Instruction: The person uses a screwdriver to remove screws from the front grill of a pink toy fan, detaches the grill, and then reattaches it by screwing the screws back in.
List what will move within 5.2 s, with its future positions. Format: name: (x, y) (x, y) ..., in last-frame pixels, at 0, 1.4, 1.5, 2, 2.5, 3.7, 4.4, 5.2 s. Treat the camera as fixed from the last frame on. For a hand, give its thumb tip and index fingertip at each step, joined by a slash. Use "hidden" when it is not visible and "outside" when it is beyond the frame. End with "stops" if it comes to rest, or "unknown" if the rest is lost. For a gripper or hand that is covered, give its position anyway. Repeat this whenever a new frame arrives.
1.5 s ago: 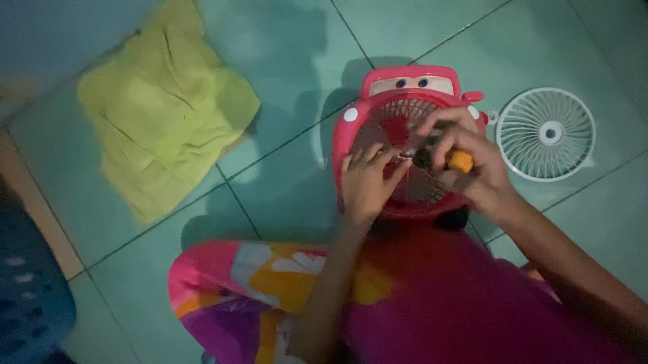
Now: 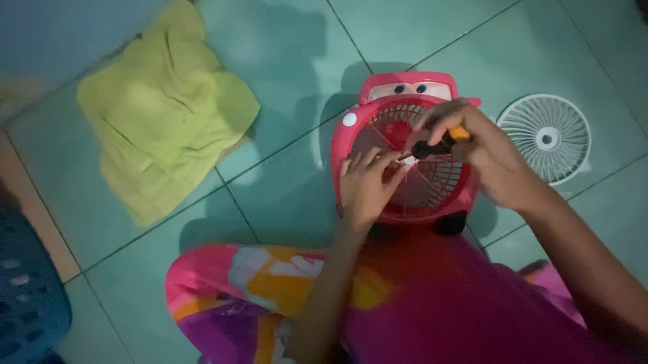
black and yellow screwdriver: (438, 143) (428, 148) (426, 148) (423, 143) (435, 135) (346, 199) (545, 127) (455, 148)
right hand: (446, 146)/(436, 142) (413, 168)/(425, 108) (405, 158)/(425, 107) (417, 156)/(428, 108) (427, 143)/(437, 104) (358, 186)/(346, 177) (509, 120)/(512, 123) (425, 166)/(441, 145)

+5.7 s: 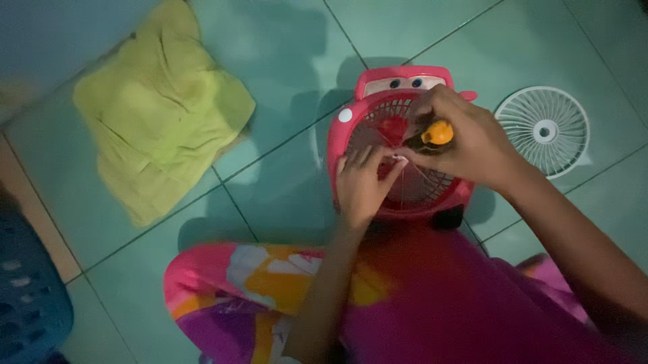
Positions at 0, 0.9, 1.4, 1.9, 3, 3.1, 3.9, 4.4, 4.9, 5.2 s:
black and yellow screwdriver: (423, 140) (430, 137) (432, 131) (428, 145) (428, 135) stops
left hand: (403, 163)/(388, 156) (335, 132)/(356, 116) (327, 136)/(357, 118) (319, 137)/(346, 124) (317, 141)/(339, 126) (315, 145)/(341, 128) (331, 135)/(353, 125) (315, 150)/(343, 139) (282, 166)/(293, 156) (340, 149)/(362, 140)
right hand: (405, 159)/(418, 124) (423, 149)/(443, 114) (443, 138)/(426, 121) (408, 159)/(414, 143) (417, 142)/(419, 123) (417, 140)/(423, 118) (419, 138)/(430, 116) (433, 137)/(441, 108) (425, 148)/(430, 122) (426, 143)/(436, 110)

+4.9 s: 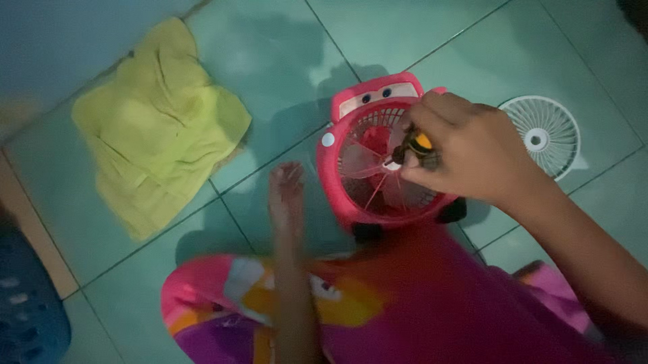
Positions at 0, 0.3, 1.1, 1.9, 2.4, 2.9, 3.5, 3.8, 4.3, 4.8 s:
black and yellow screwdriver: (411, 148) (414, 144) (418, 151) (395, 154) (408, 144) (405, 137) (406, 144) (409, 142) (404, 141) (403, 138)
left hand: (276, 177)/(287, 167) (332, 159)/(354, 149) (312, 170)/(336, 163) (316, 128)/(338, 118) (310, 153)/(334, 146) (335, 133)/(358, 129) (301, 159)/(324, 146) (316, 135)/(346, 128) (319, 127)/(345, 120) (309, 147)/(336, 142)
right hand: (410, 158)/(415, 133) (411, 154)/(420, 121) (408, 158)/(417, 120) (396, 178)/(387, 139) (398, 143)/(415, 110) (390, 139)/(410, 118) (394, 164)/(397, 112) (393, 158)/(403, 116) (384, 146)/(396, 112) (391, 135)/(403, 108)

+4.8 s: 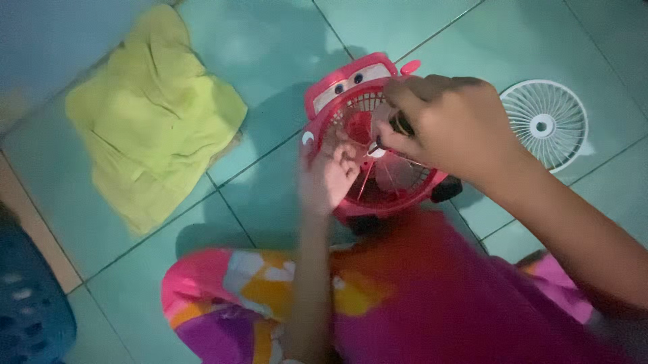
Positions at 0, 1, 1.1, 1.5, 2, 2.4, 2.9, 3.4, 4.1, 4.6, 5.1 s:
black and yellow screwdriver: (397, 127) (400, 129) (403, 125) (407, 142) (411, 141) (405, 147) (408, 143) (407, 142) (405, 148) (390, 152) (395, 145)
pink car-shaped toy fan: (377, 141) (380, 137) (384, 136) (393, 150) (390, 149) (386, 148) (387, 147) (387, 147) (386, 151) stops
left hand: (306, 139)/(332, 133) (332, 150)/(313, 121) (331, 149)/(316, 120) (337, 154)/(329, 121) (335, 160)/(324, 125) (333, 157)/(322, 122) (333, 158)/(316, 128) (332, 159)/(314, 128) (334, 157)/(306, 129) (333, 154)/(318, 124) (335, 155)/(319, 121)
right hand: (384, 124)/(397, 96) (391, 137)/(403, 98) (395, 135)/(410, 98) (389, 149)/(401, 106) (400, 154)/(412, 112) (399, 156)/(405, 121) (410, 129)/(424, 107) (407, 130)/(427, 107) (397, 157)/(390, 152) (389, 169)/(395, 131) (381, 154)/(384, 152)

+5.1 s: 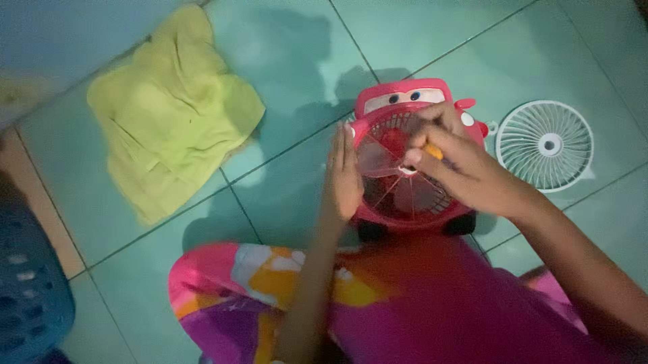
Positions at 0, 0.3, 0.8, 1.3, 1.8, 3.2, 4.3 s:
left hand: (355, 159)/(344, 125) (353, 163)/(346, 124) (354, 161)/(344, 125) (352, 166)/(347, 124) (361, 169)/(355, 128) (386, 175)/(383, 165) (385, 176)/(391, 162)
right hand: (411, 161)/(412, 159) (434, 155)/(432, 125) (427, 153)/(440, 117) (422, 149)/(442, 116) (424, 145)/(457, 125) (425, 174)/(425, 138) (413, 152)/(441, 128)

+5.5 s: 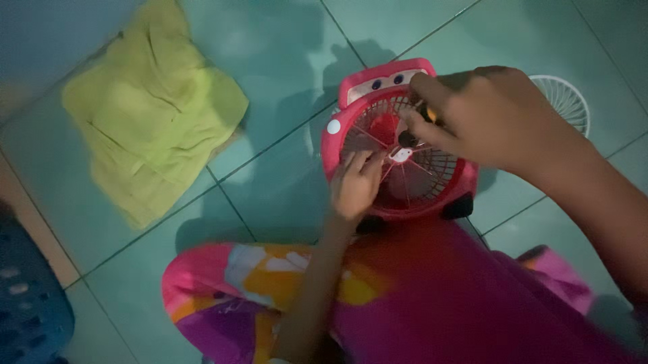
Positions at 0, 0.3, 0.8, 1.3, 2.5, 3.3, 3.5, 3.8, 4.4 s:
left hand: (380, 164)/(379, 154) (385, 163)/(376, 147) (379, 166)/(367, 157) (381, 167)/(376, 153) (372, 161)/(376, 142) (367, 163)/(360, 133) (369, 166)/(365, 143) (372, 165)/(361, 147) (375, 166)/(362, 156)
right hand: (409, 123)/(424, 92) (415, 132)/(423, 86) (414, 131)/(421, 84) (402, 140)/(400, 109) (412, 153)/(405, 116) (415, 121)/(424, 85) (409, 128)/(415, 91) (415, 119)/(429, 92) (424, 112)/(436, 92)

